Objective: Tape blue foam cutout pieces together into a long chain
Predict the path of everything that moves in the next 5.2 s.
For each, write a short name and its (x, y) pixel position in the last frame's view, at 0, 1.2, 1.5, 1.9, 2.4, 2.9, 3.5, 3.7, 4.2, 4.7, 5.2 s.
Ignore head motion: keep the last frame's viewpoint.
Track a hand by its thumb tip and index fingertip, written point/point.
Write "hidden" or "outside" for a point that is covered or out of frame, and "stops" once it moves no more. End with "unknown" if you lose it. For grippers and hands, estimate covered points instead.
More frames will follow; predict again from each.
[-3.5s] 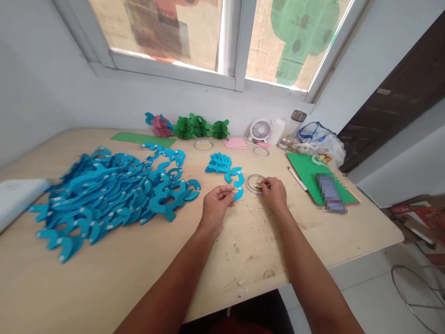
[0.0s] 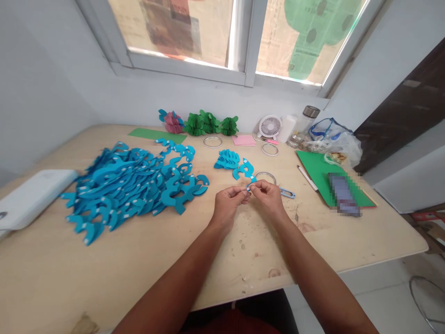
blue foam cutout piece: (250, 180) (248, 180) (248, 179) (249, 178) (248, 179) (247, 179) (234, 189) (236, 188) (238, 194) stops
left hand: (250, 192)/(249, 190) (246, 190)/(246, 191) (245, 190)/(246, 190) (246, 191)/(246, 189) (247, 188)/(245, 191) (246, 186)/(242, 183) (238, 186)/(238, 179) (240, 185)/(237, 183) (243, 189)/(239, 187) stops
right hand: (251, 187)/(249, 191) (249, 190)/(244, 189) (250, 190)/(244, 188) (254, 185)/(251, 185) (251, 187)/(249, 192) (250, 188)/(251, 195) (245, 192)/(245, 201) (247, 191)/(249, 202) (276, 183)/(272, 181) (274, 187)/(270, 185) (274, 187)/(269, 185)

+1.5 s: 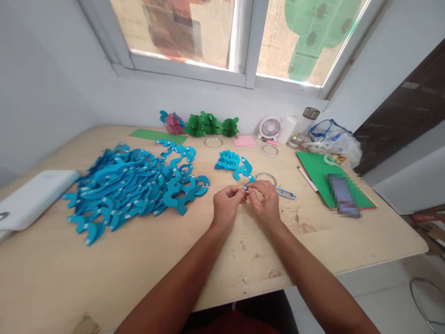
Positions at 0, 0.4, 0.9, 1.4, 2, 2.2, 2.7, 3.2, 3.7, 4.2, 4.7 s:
blue foam cutout piece: (248, 180) (249, 179) (249, 180) (248, 180) (235, 190) (236, 189) (239, 195) stops
left hand: (246, 191)/(246, 190) (247, 191)/(247, 190) (248, 189)/(246, 192) (247, 187)/(243, 184) (239, 187)/(239, 180) (241, 186)/(238, 184) (244, 190)/(240, 188) stops
right hand: (250, 191)/(245, 189) (254, 185)/(251, 186) (251, 187)/(250, 193) (251, 189)/(252, 196) (246, 193)/(246, 202) (247, 191)/(250, 203) (276, 184)/(272, 182) (275, 188)/(271, 185) stops

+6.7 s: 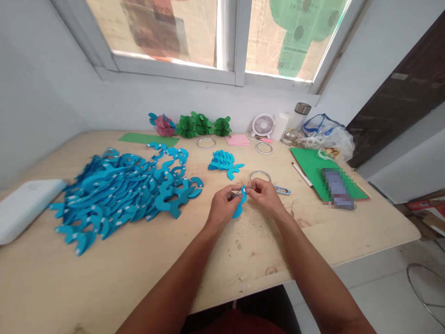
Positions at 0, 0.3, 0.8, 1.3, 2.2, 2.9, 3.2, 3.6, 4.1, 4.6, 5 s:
blue foam cutout piece: (241, 200) (240, 200) (240, 201) (238, 201) (236, 202) (239, 203) (243, 200) (244, 197) (232, 187) (235, 181) (240, 182)
left hand: (243, 196)/(244, 190) (244, 193)/(244, 191) (244, 193)/(244, 193) (243, 194)/(243, 196) (239, 193)/(239, 196) (244, 192)/(242, 196) (247, 193)/(245, 189) (245, 201)/(245, 201) (235, 190)/(234, 189) (241, 196)/(240, 195) (241, 196)/(241, 189)
right hand: (247, 192)/(246, 191) (247, 192)/(246, 191) (245, 192)/(245, 193) (244, 192)/(244, 193) (245, 195)/(241, 188) (244, 191)/(244, 193) (249, 188)/(249, 190) (253, 182)/(252, 185) (240, 196)/(241, 201) (247, 190)/(246, 193) (247, 189)/(245, 184)

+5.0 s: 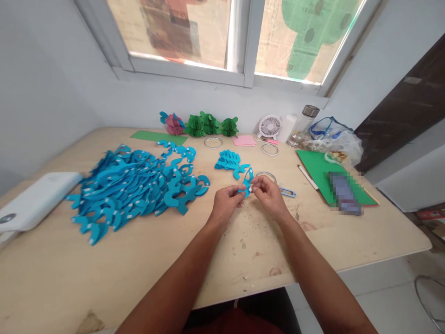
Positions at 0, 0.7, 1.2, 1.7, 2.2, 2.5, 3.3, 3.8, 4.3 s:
right hand: (253, 189)/(251, 185) (254, 193)/(248, 180) (254, 192)/(247, 180) (253, 191)/(249, 180) (252, 190)/(252, 174) (252, 190)/(253, 174) (253, 189)/(250, 176) (255, 187)/(251, 181) (251, 188)/(250, 192)

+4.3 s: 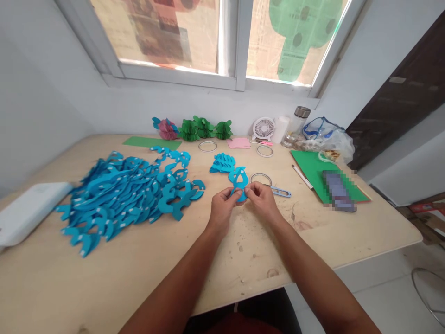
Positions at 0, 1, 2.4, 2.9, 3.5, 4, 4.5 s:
blue foam cutout piece: (239, 185) (245, 194) hidden hidden hidden hidden hidden
thin white tape roll: (261, 181) (261, 181) (261, 181) (261, 181) (259, 184) (256, 187) (250, 199)
blue-handled thread snips: (280, 192) (280, 192) (280, 192) (279, 191) (283, 183) (290, 178) (293, 175)
left hand: (244, 191)/(243, 190) (249, 196)/(248, 198) (163, 201)/(153, 195) (234, 193)/(237, 188) (258, 195)/(259, 195) (254, 200)/(254, 200) (254, 201)/(254, 195)
right hand: (246, 190)/(245, 194) (247, 187)/(247, 193) (280, 174)/(276, 173) (274, 194)/(274, 191) (276, 187)/(275, 183) (276, 175)/(275, 175) (273, 178)/(274, 171)

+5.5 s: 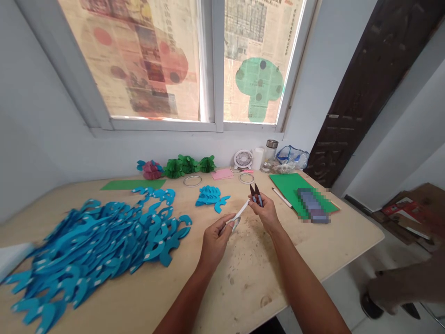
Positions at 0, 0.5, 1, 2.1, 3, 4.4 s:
thin white tape roll: (234, 222) (229, 223) (230, 221) (227, 227) (222, 222) (217, 224)
blue-handled thread snips: (257, 198) (257, 198) (256, 196) (254, 199) (272, 191) (239, 212)
left hand: (235, 224)/(236, 216) (232, 223)/(234, 217) (233, 222)/(232, 214) (233, 222)/(234, 218) (227, 222)/(227, 215) (223, 221)/(223, 213)
right hand: (249, 203)/(249, 197) (248, 202)/(247, 200) (246, 203)/(246, 200) (247, 201)/(245, 200) (274, 180)/(266, 186) (238, 205)/(235, 217)

